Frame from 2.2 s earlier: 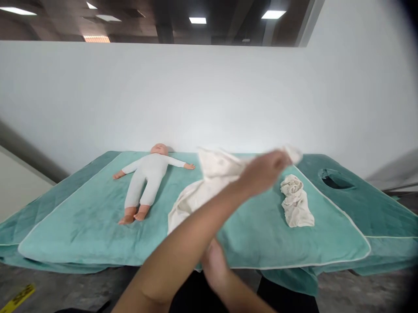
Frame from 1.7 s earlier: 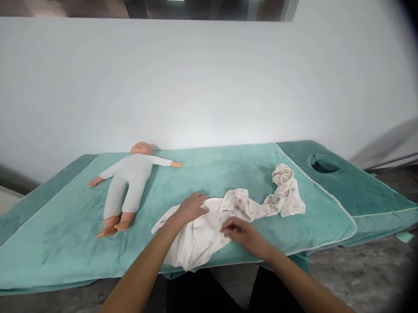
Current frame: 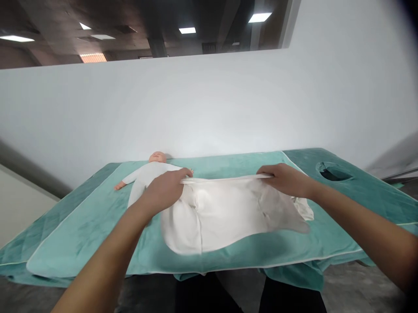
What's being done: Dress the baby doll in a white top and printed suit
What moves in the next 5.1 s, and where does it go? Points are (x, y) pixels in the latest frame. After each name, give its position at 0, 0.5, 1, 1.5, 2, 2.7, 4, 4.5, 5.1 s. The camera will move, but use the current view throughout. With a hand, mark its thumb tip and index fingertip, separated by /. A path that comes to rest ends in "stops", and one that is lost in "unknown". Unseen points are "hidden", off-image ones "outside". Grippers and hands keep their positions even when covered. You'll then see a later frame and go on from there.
white printed baby top: (229, 210) (230, 209) (219, 187) (219, 183) (220, 182) (220, 186) (221, 187) (218, 186) (217, 183)
left hand: (179, 184)/(190, 180) (193, 186)/(186, 190) (197, 174)/(193, 174) (204, 197)/(205, 191) (196, 200)/(200, 199) (190, 206)/(195, 206) (212, 175)/(212, 168) (214, 176)/(212, 169) (216, 188)/(214, 181)
right hand: (266, 179)/(261, 182) (253, 181)/(262, 188) (238, 167)/(239, 168) (241, 189)/(240, 182) (245, 192)/(242, 192) (248, 199)/(247, 201) (228, 170)/(227, 165) (223, 177)/(224, 169) (218, 192)/(217, 185)

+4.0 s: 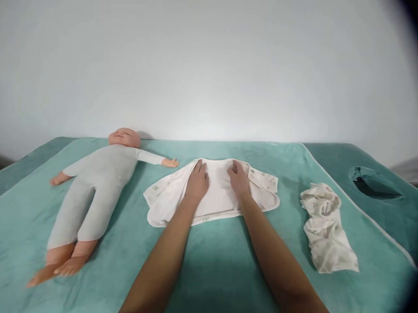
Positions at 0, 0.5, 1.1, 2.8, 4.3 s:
left hand: (205, 173)/(207, 162) (208, 175)/(207, 163) (210, 195)/(208, 183) unknown
right hand: (230, 168)/(229, 159) (222, 176)/(223, 164) (213, 201)/(212, 188) (259, 174)/(255, 168) (271, 188)/(269, 196)

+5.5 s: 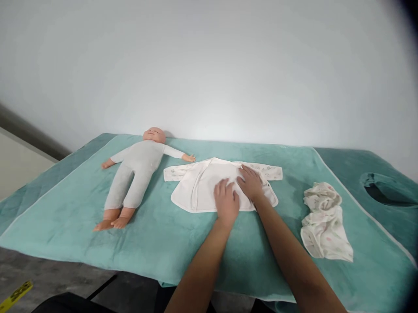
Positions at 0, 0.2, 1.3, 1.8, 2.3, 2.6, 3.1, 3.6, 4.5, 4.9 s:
right hand: (239, 177)/(238, 169) (240, 177)/(238, 170) (241, 178)/(238, 173) (241, 178)/(238, 173) (224, 180)/(216, 173) (201, 173)/(199, 169) (206, 173)/(202, 167) (207, 173)/(203, 166) (206, 177)/(198, 170) (205, 175)/(198, 167)

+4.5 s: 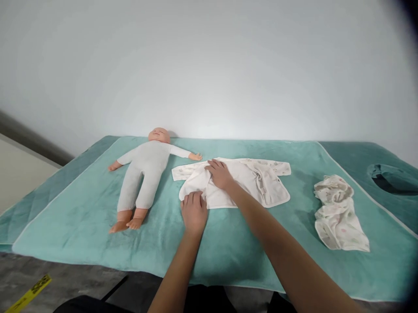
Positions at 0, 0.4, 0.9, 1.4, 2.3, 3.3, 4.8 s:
white printed baby top: (234, 183) (235, 183) (234, 184) (235, 183) (232, 183) (225, 180) (222, 184)
left hand: (203, 199)/(203, 195) (207, 199)/(201, 198) (206, 201)/(205, 200) (210, 200)/(207, 195) (217, 195)/(218, 190) (245, 158)/(243, 158) (137, 162)/(142, 171)
right hand: (214, 175)/(206, 169) (213, 173)/(206, 166) (214, 173)/(206, 164) (215, 172)/(207, 164) (266, 196)/(266, 195) (260, 197)/(259, 198) unknown

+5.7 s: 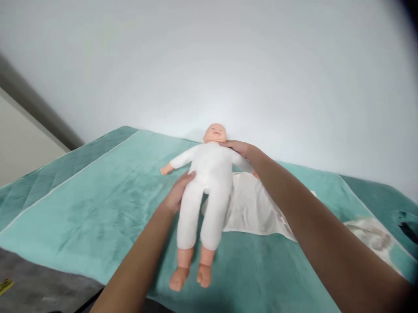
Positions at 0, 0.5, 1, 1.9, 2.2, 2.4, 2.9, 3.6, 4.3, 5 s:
white printed baby top: (255, 205) (255, 205) (245, 202) (248, 200) (247, 197) (247, 199) (248, 195) (246, 193) (252, 184) (249, 187)
baby doll: (211, 174) (273, 203) (264, 204) (271, 209) (274, 207) (274, 206) (265, 201) (252, 194) (247, 194) (247, 194)
left hand: (196, 174)/(201, 173) (272, 207)/(265, 195) (233, 174)/(233, 174) (228, 163)/(220, 167) (231, 164)/(228, 167) (244, 170)/(241, 171) (241, 170)/(238, 165) (243, 172)/(241, 162) (267, 191)/(274, 177) (259, 200)/(247, 196)
right hand: (222, 146)/(219, 151) (276, 172)/(268, 168) (277, 176)/(278, 168) (233, 183)/(235, 180) (235, 177)/(239, 175) (240, 180)/(241, 175) unknown

